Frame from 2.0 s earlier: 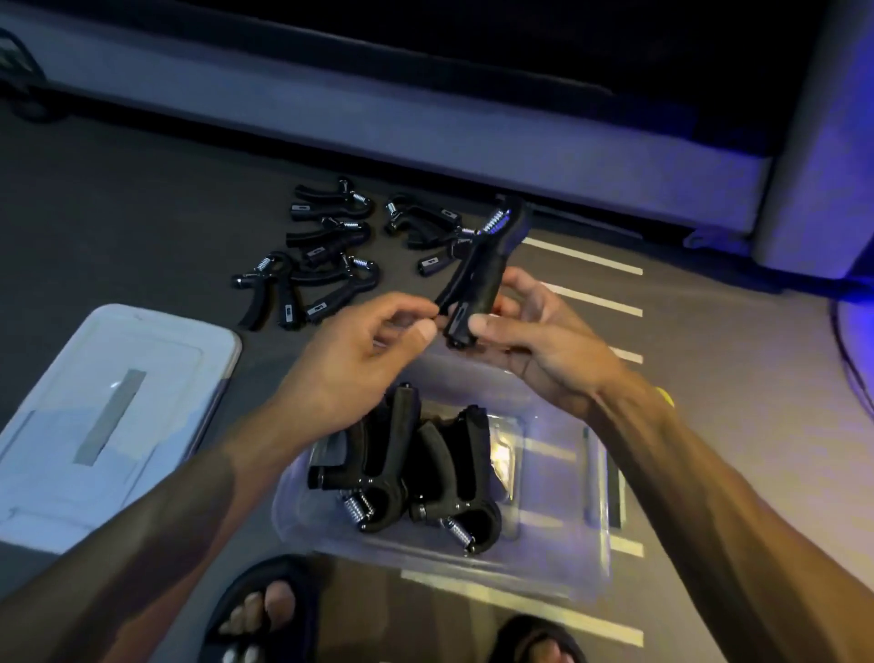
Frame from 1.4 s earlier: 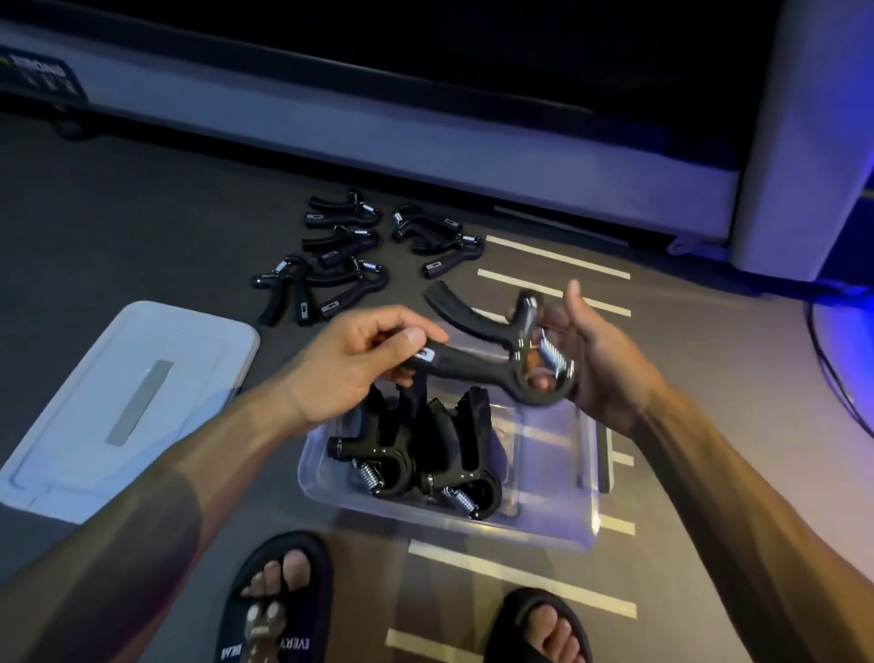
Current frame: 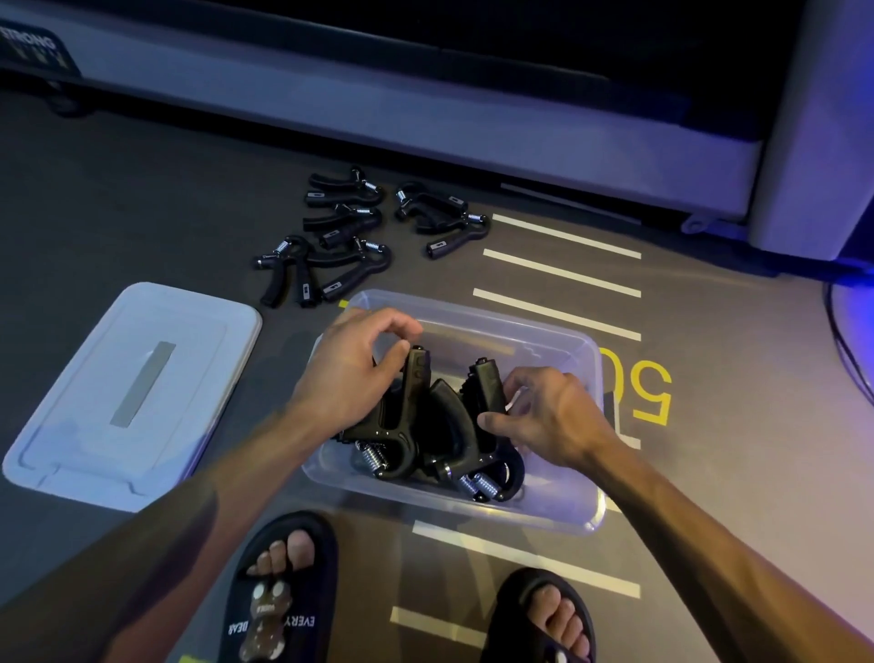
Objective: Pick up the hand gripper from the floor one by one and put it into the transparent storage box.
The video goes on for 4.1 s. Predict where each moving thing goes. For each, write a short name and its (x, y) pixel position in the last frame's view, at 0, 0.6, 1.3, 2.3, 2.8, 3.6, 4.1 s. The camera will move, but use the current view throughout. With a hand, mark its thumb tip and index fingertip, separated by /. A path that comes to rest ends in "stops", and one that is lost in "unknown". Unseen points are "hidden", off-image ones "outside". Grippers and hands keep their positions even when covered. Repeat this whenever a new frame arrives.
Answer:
left hand: (403, 341)/(418, 331) (385, 357)/(399, 342) (390, 358)/(401, 345) (392, 357)/(404, 344) (385, 301)/(400, 294) (396, 270)/(407, 275) (391, 267)/(402, 263)
right hand: (479, 419)/(509, 409) (473, 418)/(501, 413) (469, 403)/(502, 410) (467, 402)/(503, 413) (490, 264)/(482, 270) (428, 234)/(425, 220) (452, 193)/(442, 190)

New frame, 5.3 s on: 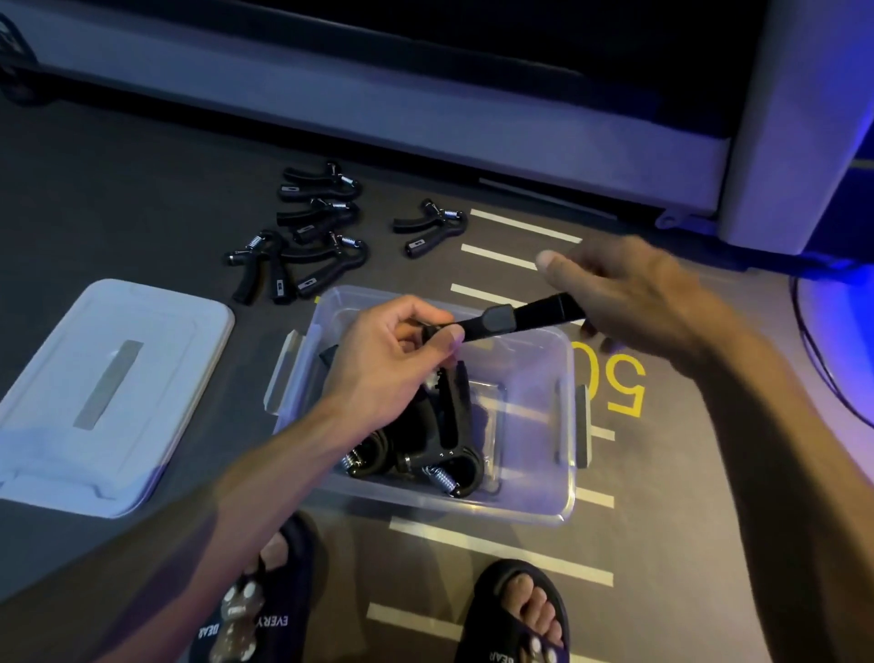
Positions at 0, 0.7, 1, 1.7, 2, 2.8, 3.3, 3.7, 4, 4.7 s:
black hand gripper: (503, 320) (504, 446) (495, 459) (491, 457) stops
black hand gripper: (434, 228) (434, 228) (434, 228) (434, 228) (434, 228) (434, 228) (429, 217) (423, 221) (422, 218) (479, 251)
left hand: (458, 333)/(453, 327) (453, 364)/(455, 365) (452, 358)/(456, 358) (447, 359)/(450, 359) (447, 360)/(450, 359) (415, 334)/(419, 333) (368, 271)/(374, 276) (369, 270)/(376, 278) (371, 277)/(380, 282) (373, 326)/(382, 310)
right hand: (538, 253)/(558, 293) (502, 420)/(508, 410) (487, 432)/(497, 438) (480, 419)/(491, 438) (477, 420)/(487, 438) (489, 314)/(485, 331) (414, 255)/(410, 246) (419, 258)/(417, 262) (444, 230)/(440, 238) (512, 222)/(509, 211)

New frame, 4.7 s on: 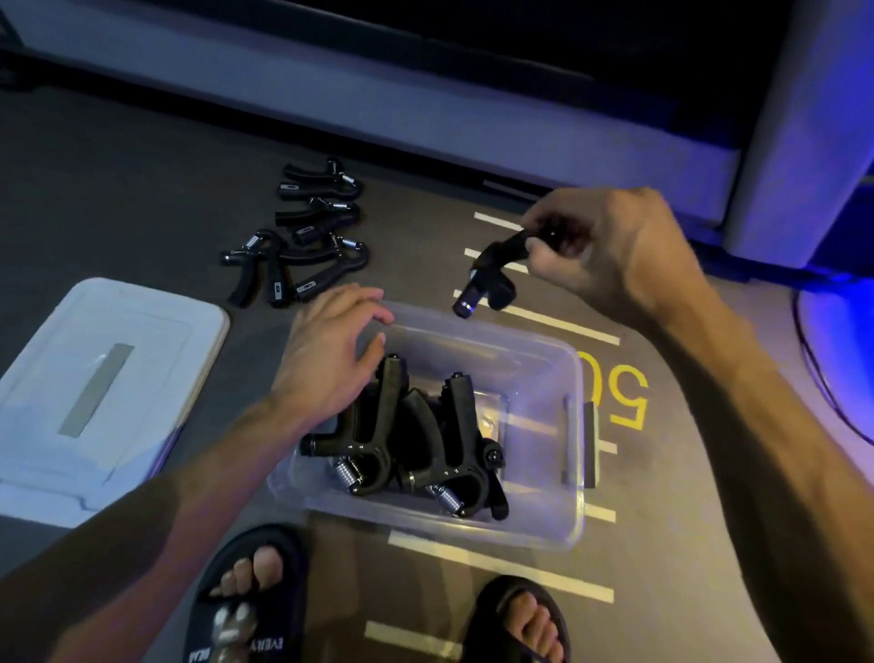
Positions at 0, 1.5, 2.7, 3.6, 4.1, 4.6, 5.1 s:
black hand gripper: (497, 269) (516, 478) stops
black hand gripper: (258, 264) (258, 264) (258, 264) (257, 285) (282, 299) (349, 237) (488, 313)
left hand: (379, 338)/(388, 322) (379, 341)/(390, 319) (290, 277)/(307, 284) (294, 329)/(303, 328) (302, 300)/(295, 286) (354, 216)/(356, 197) (512, 297)/(473, 308)
right hand: (532, 241)/(528, 227) (509, 477)/(487, 437) (400, 269)/(390, 268) (405, 276)/(397, 273) (394, 282)/(386, 279) (378, 264)/(374, 213) (481, 328)/(484, 292)

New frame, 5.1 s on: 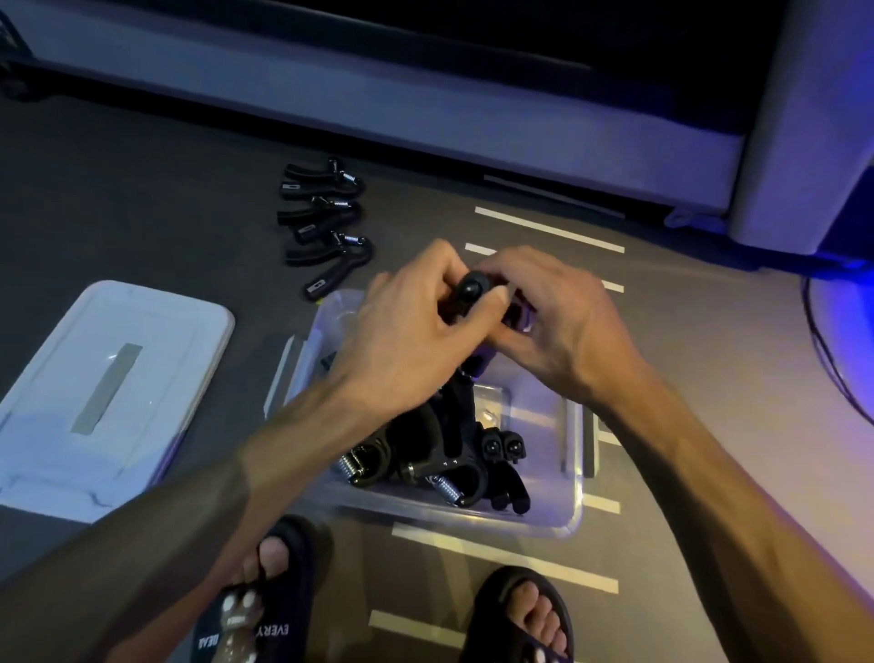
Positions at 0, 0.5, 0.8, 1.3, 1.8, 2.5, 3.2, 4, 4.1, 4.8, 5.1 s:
black hand gripper: (494, 462) (494, 462) (499, 488) (498, 483) (496, 479) (491, 483) (490, 485) (493, 473) (493, 474) (491, 477) (490, 483)
black hand gripper: (481, 303) (549, 407) (540, 445) (542, 455) (535, 456) (533, 462) stops
left hand: (501, 286)/(463, 297) (510, 434)/(503, 401) (531, 472)/(513, 427) (529, 446)/(512, 418) (529, 450)/(516, 421) (530, 454)/(517, 422) (528, 457)/(522, 420) (500, 446)/(515, 423) (495, 449)/(511, 427) (486, 457)/(502, 428) (500, 464)/(510, 429)
right hand: (472, 318)/(475, 282) (538, 395)/(521, 371) (538, 425)/(514, 400) (539, 444)/(527, 425) (534, 446)/(531, 429) (526, 457)/(531, 438) (529, 460)/(536, 442) (544, 446)/(516, 425) (546, 448)/(522, 432) (525, 483)/(521, 440) (536, 469)/(528, 440)

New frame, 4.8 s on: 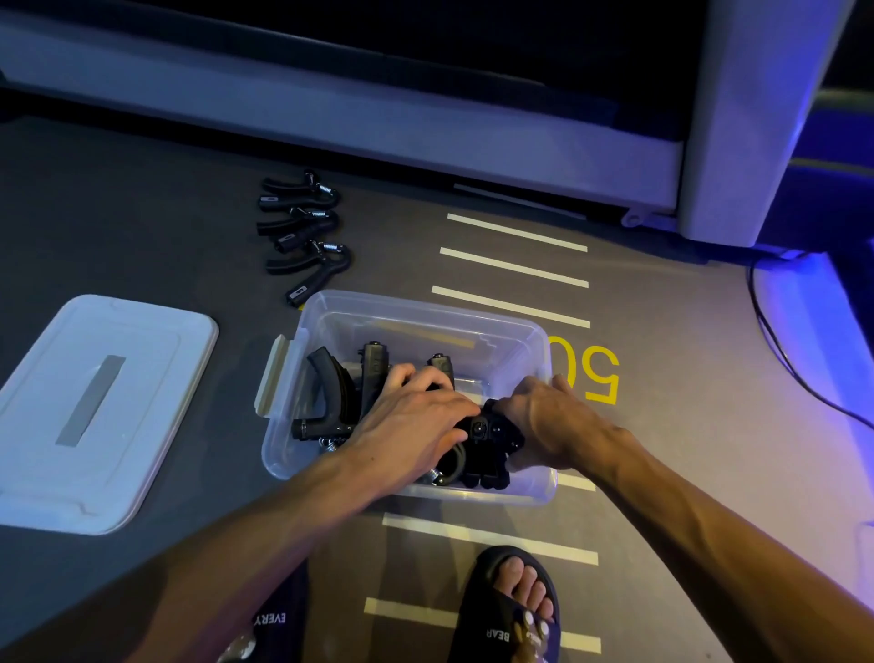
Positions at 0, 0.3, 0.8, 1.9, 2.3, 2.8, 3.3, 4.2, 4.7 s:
left hand: (467, 435)/(480, 408) (479, 440)/(487, 409) (486, 441)/(491, 405) (495, 435)/(491, 405) (495, 435)/(488, 410) (494, 438)/(487, 409) (490, 437)/(490, 400) stops
right hand: (505, 460)/(499, 422) (513, 446)/(505, 421) (497, 447)/(494, 419) (493, 444)/(495, 420) (500, 444)/(499, 421) (508, 451)/(496, 422) (508, 440)/(495, 422) (512, 455)/(498, 415) (513, 441)/(500, 408)

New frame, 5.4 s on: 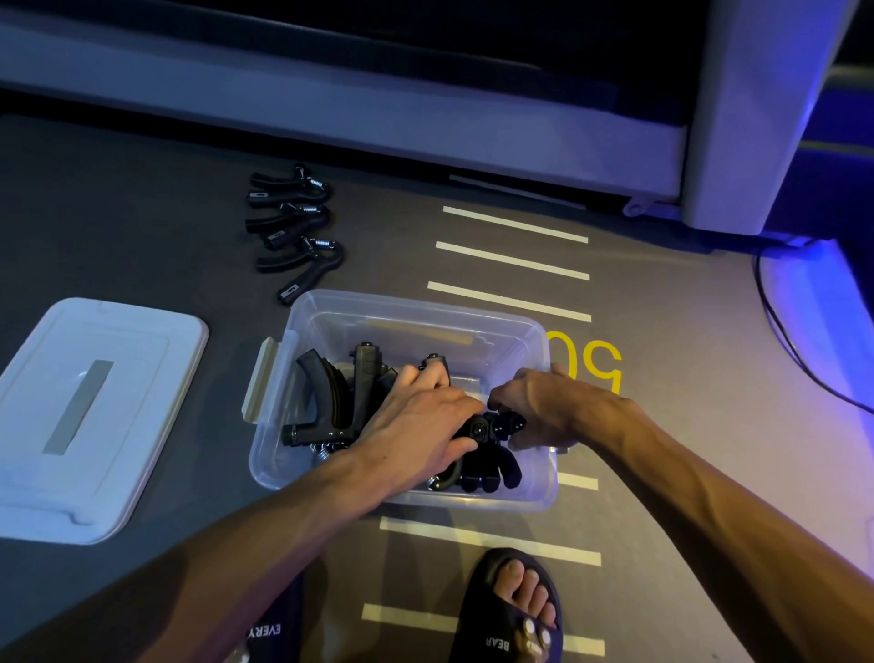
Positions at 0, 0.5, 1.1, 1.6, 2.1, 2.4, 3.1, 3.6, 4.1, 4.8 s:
black hand gripper: (509, 443) (509, 445) (511, 453) (510, 453) (521, 457) stops
black hand gripper: (291, 223) (291, 223) (291, 223) (291, 223) (291, 223) (291, 223) (295, 213) (315, 195) (331, 288) (343, 328)
left hand: (488, 442)/(492, 401) (490, 437)/(491, 408) (504, 448)/(499, 417) (501, 451)/(498, 413) (421, 353)/(430, 336) (285, 253)/(299, 256) (293, 234)/(277, 227) (337, 184)/(318, 185) (290, 229)/(303, 236) (323, 315)/(315, 299)
right hand: (509, 438)/(502, 416) (509, 437)/(503, 416) (503, 460)/(498, 419) (502, 465)/(497, 423) (472, 329)/(463, 310) (414, 272)/(403, 269) (380, 257)/(371, 253) (333, 218)/(333, 174) (356, 280)/(369, 251) (366, 325)/(366, 312)

